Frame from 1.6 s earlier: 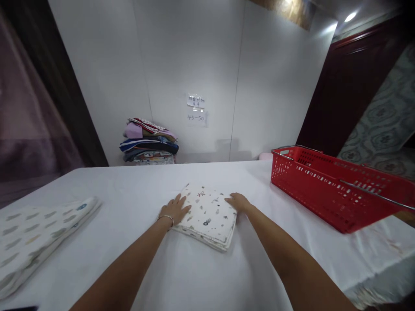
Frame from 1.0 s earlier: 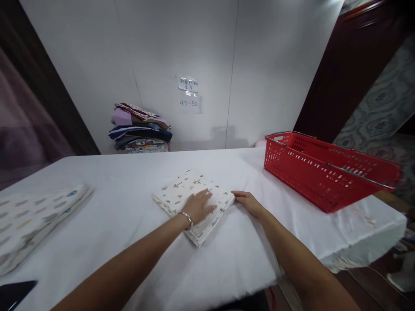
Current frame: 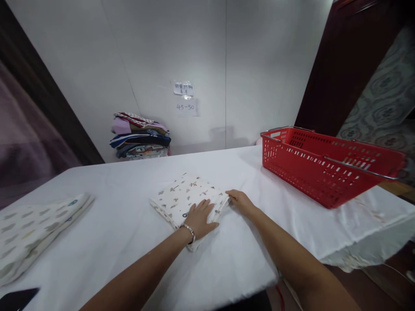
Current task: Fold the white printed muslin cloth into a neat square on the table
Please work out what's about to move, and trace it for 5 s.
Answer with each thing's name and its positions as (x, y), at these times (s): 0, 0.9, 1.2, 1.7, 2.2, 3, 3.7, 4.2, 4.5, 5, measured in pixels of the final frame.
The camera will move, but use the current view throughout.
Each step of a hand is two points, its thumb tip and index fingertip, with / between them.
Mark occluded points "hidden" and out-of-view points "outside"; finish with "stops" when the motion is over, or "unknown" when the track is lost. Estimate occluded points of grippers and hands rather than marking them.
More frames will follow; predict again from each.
left hand: (217, 224)/(214, 205) (214, 222)/(215, 206) (215, 223)/(215, 205) (223, 200)/(221, 201) (224, 209)/(222, 202) (219, 203)/(219, 204) (223, 220)/(224, 204) (205, 238)/(210, 219) (203, 247)/(207, 226) (193, 269)/(200, 244)
right hand: (230, 197)/(224, 195) (233, 201)/(227, 198) (233, 199)/(228, 198) (233, 199)/(228, 198) (232, 201)/(227, 198) (231, 202)/(226, 197) (233, 201)/(227, 197) (235, 202)/(227, 198) (235, 201)/(229, 194) (193, 231)/(189, 220)

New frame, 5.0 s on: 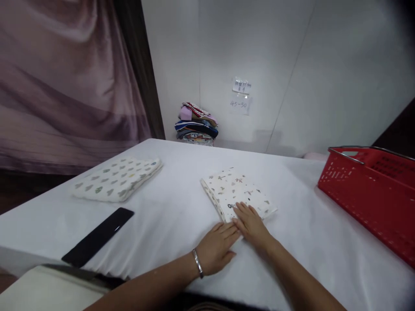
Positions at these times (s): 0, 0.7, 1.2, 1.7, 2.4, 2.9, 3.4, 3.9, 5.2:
white printed muslin cloth: (237, 195) (237, 195) (237, 195) (237, 196) (236, 196) (235, 197) (233, 199) (234, 199) (238, 207)
left hand: (236, 252)/(245, 234) (209, 186)/(211, 187) (209, 181)/(204, 187) (206, 182)/(204, 183) (222, 193)/(220, 183) (221, 193)/(219, 184) (221, 193)/(219, 184) (221, 192)/(219, 184) (218, 197)/(212, 183)
right hand: (236, 219)/(232, 208) (224, 233)/(219, 213) (229, 230)/(220, 213) (230, 231)/(221, 215) (223, 221)/(220, 204) (223, 209)/(223, 197) (243, 195)/(245, 186) (250, 188)/(255, 183) (258, 207)/(262, 211)

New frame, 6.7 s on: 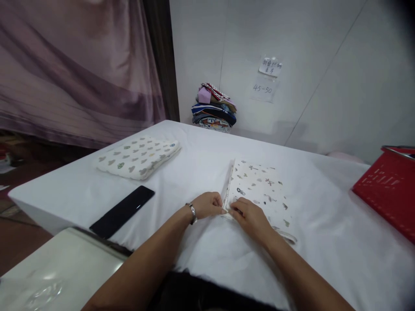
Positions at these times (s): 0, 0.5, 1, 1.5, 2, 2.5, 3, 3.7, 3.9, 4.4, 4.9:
left hand: (226, 214)/(220, 208) (227, 210)/(220, 210) (223, 209)/(221, 211) (224, 212)/(221, 211) (222, 210)/(218, 212) (223, 208)/(218, 212) (229, 198)/(219, 208) (222, 202)/(221, 207) (221, 202)/(221, 206) (223, 202)/(220, 203) (225, 201)/(222, 200)
right hand: (232, 210)/(231, 212) (232, 208)/(232, 213) (228, 214)/(229, 214) (231, 209)/(229, 212) (228, 211)/(227, 213) (225, 216)/(227, 215) (227, 213)/(227, 214) (226, 215)/(223, 214) (226, 214)/(222, 212) (262, 219)/(255, 210) (304, 231)/(296, 224)

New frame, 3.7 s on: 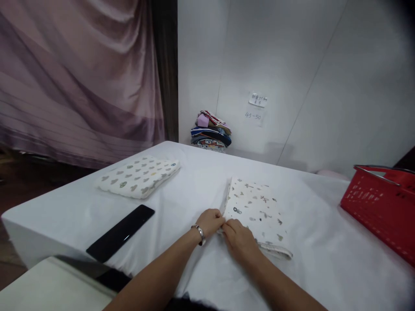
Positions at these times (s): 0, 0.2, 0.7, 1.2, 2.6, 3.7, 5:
left hand: (222, 220)/(221, 224) (221, 220)/(220, 224) (223, 219)/(220, 220) (225, 217)/(221, 218) (227, 218)/(223, 218) (224, 221)/(227, 210) (224, 222)/(230, 216)
right hand: (227, 232)/(223, 231) (226, 231)/(222, 230) (261, 234)/(253, 225) (300, 244)/(292, 239) (294, 257)/(286, 242) (229, 198)/(229, 189) (219, 194)/(224, 184)

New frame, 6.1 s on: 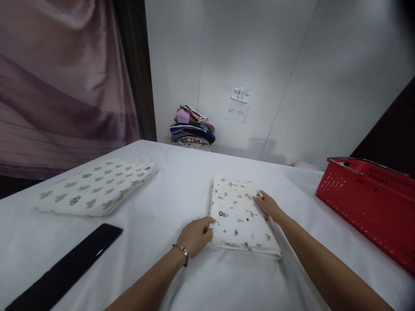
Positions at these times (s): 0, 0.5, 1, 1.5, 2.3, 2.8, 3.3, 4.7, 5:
white printed muslin cloth: (241, 213) (245, 222) (250, 230) (245, 226) (254, 230) stops
left hand: (210, 230)/(215, 223) (210, 228)/(214, 218) (218, 225)/(211, 231) (214, 210)/(207, 210) (217, 249)/(216, 252) (221, 246)/(220, 254) (221, 246)/(220, 253) (219, 247)/(218, 251) (219, 243)/(217, 249)
right hand: (254, 196)/(259, 190) (264, 213)/(270, 203) (274, 205)/(275, 197) (275, 215)/(279, 211) (231, 246)/(230, 251) (229, 248)/(229, 253) (226, 250)/(229, 255) (231, 245)/(231, 250) (231, 245)/(231, 250)

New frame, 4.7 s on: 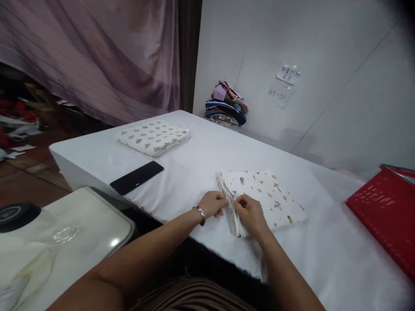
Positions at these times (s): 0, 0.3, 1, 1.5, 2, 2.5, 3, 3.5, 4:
left hand: (227, 201)/(225, 204) (228, 199)/(226, 202) (230, 203)/(226, 206) (232, 203)/(230, 206) (233, 229)/(237, 229) (238, 236)/(234, 237) (236, 240)/(232, 244) (226, 175)/(220, 178) (229, 172)/(228, 167)
right hand: (237, 202)/(236, 206) (237, 202)/(236, 206) (236, 203)/(235, 206) (236, 205)/(236, 205) (240, 204)/(239, 204) (240, 203)/(238, 203) (237, 205)/(235, 205) (235, 206)/(232, 205) (231, 210)/(228, 207)

